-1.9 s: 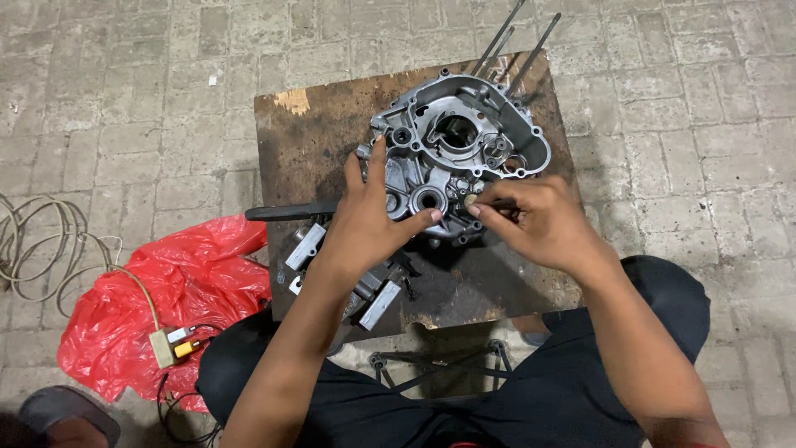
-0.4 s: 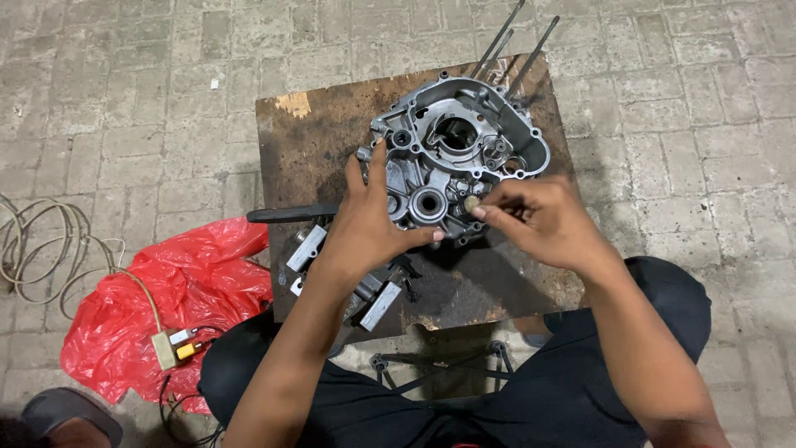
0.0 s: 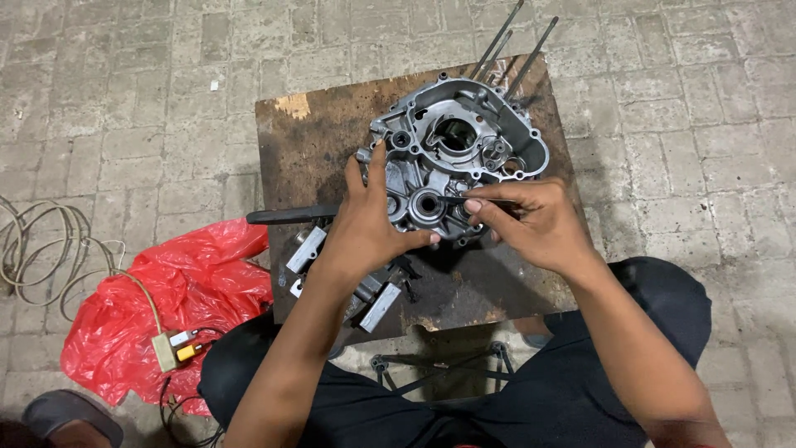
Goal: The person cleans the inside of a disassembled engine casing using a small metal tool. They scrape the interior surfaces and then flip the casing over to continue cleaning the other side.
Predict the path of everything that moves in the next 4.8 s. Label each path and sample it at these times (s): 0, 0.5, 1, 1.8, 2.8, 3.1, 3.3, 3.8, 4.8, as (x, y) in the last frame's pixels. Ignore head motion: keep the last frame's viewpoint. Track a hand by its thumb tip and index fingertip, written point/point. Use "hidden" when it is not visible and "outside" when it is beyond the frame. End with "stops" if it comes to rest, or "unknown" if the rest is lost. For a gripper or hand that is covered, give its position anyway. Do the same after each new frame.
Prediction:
gray metal engine casing: (450, 162) (450, 161) (449, 162) (452, 161) (471, 170) (474, 166) (477, 165) (489, 159) (493, 151)
small flat metal scraper blade: (465, 200) (465, 199) (505, 167) (512, 176) (518, 185) (516, 191) (514, 200) (506, 215) (503, 231)
left hand: (433, 235)/(376, 142) (436, 233)/(376, 141) (436, 233)/(377, 142) (433, 232)/(388, 147) (441, 232)/(419, 156) (445, 232)/(433, 147) (441, 227)/(443, 144) (433, 214)/(471, 144) (456, 215)/(492, 158)
right hand: (477, 206)/(467, 200) (478, 199)/(466, 196) (517, 164)/(513, 163) (517, 181)/(510, 175) (522, 189)/(519, 186) (522, 187)/(517, 185) (515, 199)/(512, 198) (495, 215)/(494, 217) (509, 243)/(506, 233)

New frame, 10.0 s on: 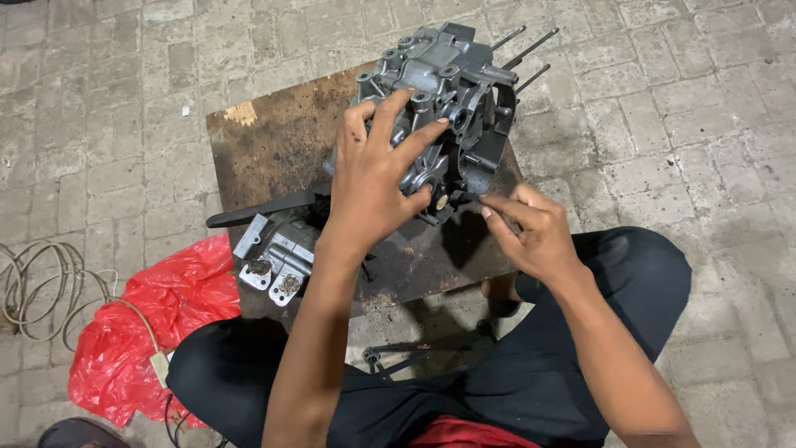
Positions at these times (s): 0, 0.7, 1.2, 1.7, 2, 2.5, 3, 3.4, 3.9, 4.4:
small flat metal scraper blade: (479, 202) (476, 203) (478, 205) (478, 204) (478, 210) (476, 208) (507, 200) (495, 205) (493, 215) (491, 199)
right hand: (489, 212)/(483, 201) (486, 218)/(479, 203) (487, 218)/(480, 201) (487, 215)/(482, 202) (487, 221)/(480, 205) (485, 218)/(478, 206) (514, 207)/(509, 196) (502, 214)/(502, 210) (495, 220)/(495, 222) (502, 205)/(497, 210)

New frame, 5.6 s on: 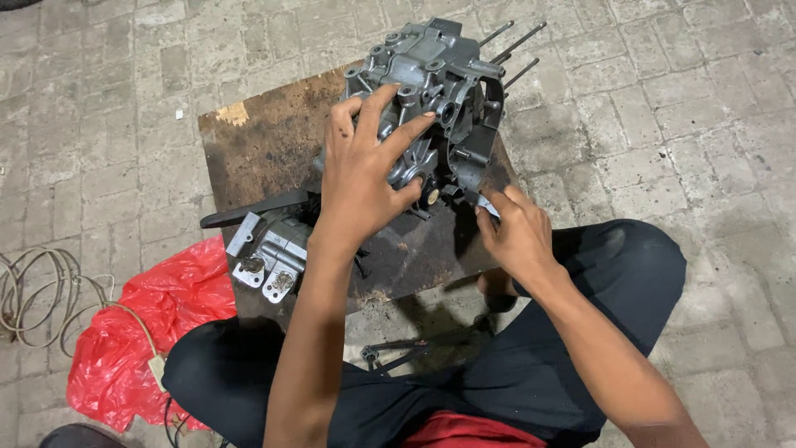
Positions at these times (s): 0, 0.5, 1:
right hand: (486, 212)/(486, 197) (482, 213)/(476, 213) (494, 211)/(483, 199)

